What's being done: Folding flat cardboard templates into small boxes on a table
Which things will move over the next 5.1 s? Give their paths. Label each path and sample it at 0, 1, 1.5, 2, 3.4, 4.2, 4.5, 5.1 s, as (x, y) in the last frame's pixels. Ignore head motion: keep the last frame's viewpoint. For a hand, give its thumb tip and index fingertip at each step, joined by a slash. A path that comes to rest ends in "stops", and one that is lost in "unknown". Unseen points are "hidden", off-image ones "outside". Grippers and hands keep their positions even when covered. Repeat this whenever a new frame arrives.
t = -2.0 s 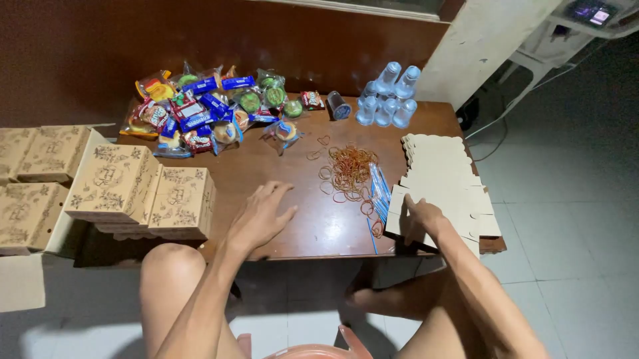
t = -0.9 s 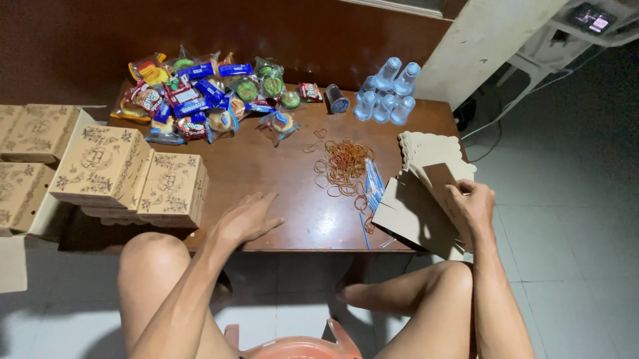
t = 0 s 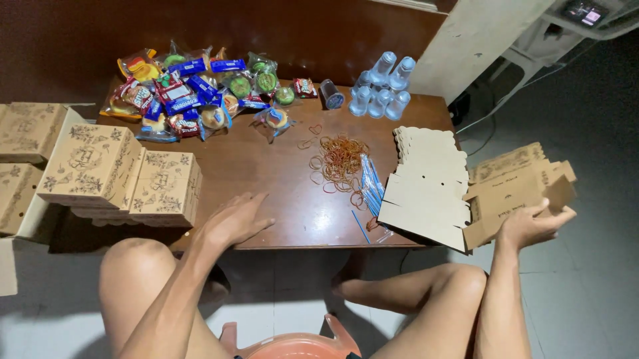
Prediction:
flat cardboard box template: (514, 191) (492, 161) (381, 105) (299, 183) (301, 186) (294, 182) (293, 181) (289, 187)
left hand: (272, 220)/(265, 192) (265, 221)/(262, 197) (274, 159)/(263, 150) (266, 180)/(258, 182) (284, 221)/(276, 198) (304, 242)/(289, 210) (305, 254)/(288, 212) (254, 254)/(281, 224)
right hand: (548, 206)/(555, 208) (523, 204)/(521, 188) (404, 166)/(395, 134) (314, 226)/(314, 225) (284, 257)/(288, 211) (291, 256)/(300, 205) (292, 257)/(298, 208) (300, 244)/(308, 231)

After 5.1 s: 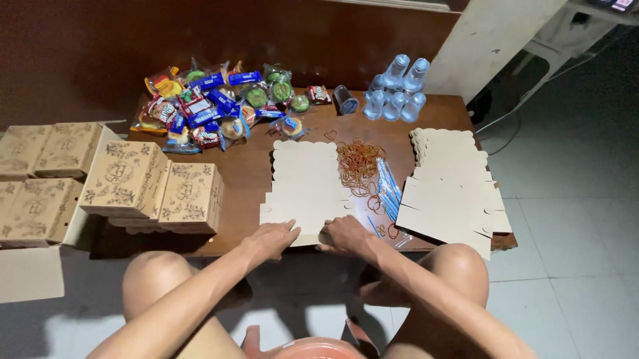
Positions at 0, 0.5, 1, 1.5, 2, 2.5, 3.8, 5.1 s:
left hand: (274, 258)/(299, 228) (292, 225)/(294, 211) (303, 238)/(303, 215) (302, 262)/(307, 234) (304, 267)/(306, 226) (294, 258)/(278, 222) (296, 235)/(285, 206) (285, 242)/(296, 228)
right hand: (317, 248)/(325, 235) (318, 221)/(322, 218) (307, 218)/(319, 205) (279, 247)/(289, 220) (307, 254)/(331, 223) (312, 261)/(334, 220) (309, 236)/(328, 204) (322, 240)/(319, 233)

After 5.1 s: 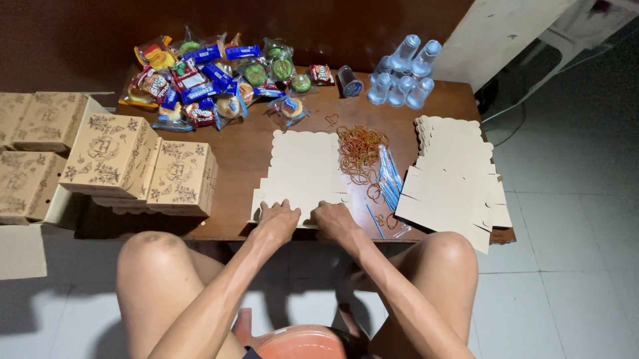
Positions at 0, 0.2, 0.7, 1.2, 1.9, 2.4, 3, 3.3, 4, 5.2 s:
left hand: (282, 231)/(294, 217) (281, 228)/(289, 226) (282, 224)/(283, 226) (282, 182)/(284, 177) (302, 194)/(296, 159) (320, 223)/(304, 187) (298, 222)/(302, 192) (307, 224)/(302, 186) (316, 228)/(316, 203) (310, 241)/(299, 209)
right hand: (320, 231)/(318, 223) (301, 202)/(316, 213) (318, 175)/(318, 194) (356, 155)/(340, 173) (325, 189)/(332, 182) (331, 187)/(358, 170) (273, 209)/(293, 179) (290, 208)/(315, 184) (318, 206)/(329, 187) (316, 206)/(328, 186)

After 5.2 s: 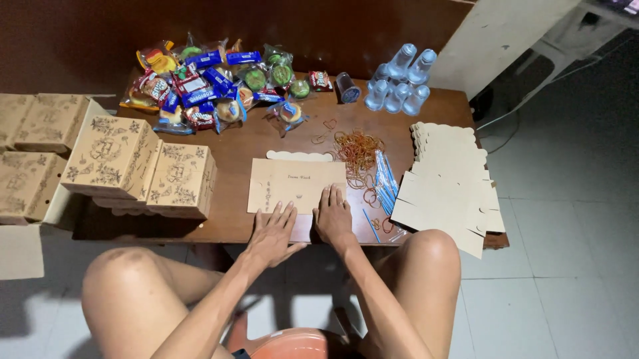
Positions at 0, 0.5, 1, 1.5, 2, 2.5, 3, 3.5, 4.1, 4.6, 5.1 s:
flat cardboard box template: (298, 184) (298, 184) (297, 183) (297, 179) (295, 180) (294, 204) (295, 212) (297, 217) stops
left hand: (306, 244)/(296, 212) (288, 217)/(290, 185) (296, 196)/(297, 171) (283, 167)/(277, 140) (278, 157)/(267, 132) (286, 219)/(292, 190) (293, 226)/(297, 203) (298, 199)/(297, 184) (278, 187)/(293, 160) (284, 194)/(292, 172) (284, 192)/(289, 167)
right hand: (313, 209)/(325, 190) (327, 194)/(326, 175) (329, 192)/(329, 159) (338, 171)/(333, 156) (353, 215)/(347, 213) (320, 231)/(318, 217) (320, 173)/(321, 148) (321, 174)/(320, 152) (318, 170)/(311, 163) (292, 201)/(292, 164) (300, 196)/(312, 164)

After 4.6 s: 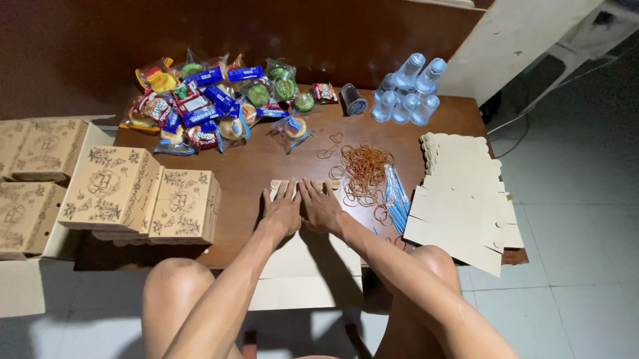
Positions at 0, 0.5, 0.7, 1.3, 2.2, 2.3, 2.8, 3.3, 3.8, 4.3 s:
flat cardboard box template: (306, 242) (307, 242) (306, 242) (310, 242) (310, 223) (312, 225) (308, 229) stops
left hand: (293, 217)/(300, 192) (292, 215)/(297, 187) (289, 213)/(286, 185) (306, 210)/(301, 182) (288, 178)/(294, 169) (290, 180)/(297, 169) (291, 207)/(296, 199) (288, 228)/(298, 206) (303, 225)/(308, 192) (306, 225)/(306, 194)
right hand: (301, 223)/(300, 183) (309, 218)/(321, 183) (310, 218)/(323, 183) (326, 198)/(321, 177) (318, 185)/(326, 180) (311, 216)/(318, 207) (307, 237)/(317, 222) (304, 243)/(313, 234) (308, 234)/(304, 201) (307, 231)/(316, 193)

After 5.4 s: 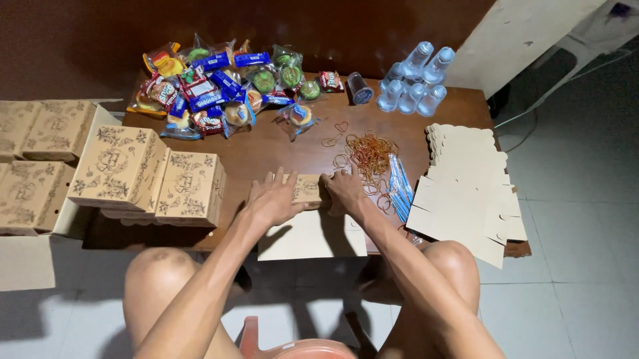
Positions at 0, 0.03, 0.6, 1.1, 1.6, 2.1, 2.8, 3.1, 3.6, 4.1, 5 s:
flat cardboard box template: (312, 216) (312, 216) (307, 205) (323, 200) (332, 206) (327, 199) (328, 191) (330, 189) stops
left hand: (307, 205)/(295, 174) (307, 208)/(295, 176) (328, 250)/(316, 221) (314, 238)/(305, 211) (314, 226)/(295, 197) (290, 219)/(291, 191) (290, 252)/(292, 201) (281, 243)/(291, 199) (282, 244)/(292, 200) (284, 231)/(289, 198) (298, 230)/(290, 198)
right hand: (330, 215)/(324, 180) (328, 213)/(324, 178) (326, 164)/(321, 157) (376, 170)/(384, 166) (400, 184)/(404, 182) (341, 218)/(338, 191) (319, 242)/(304, 203) (323, 237)/(303, 201) (311, 226)/(310, 203) (310, 213)/(314, 197) (311, 205)/(315, 188)

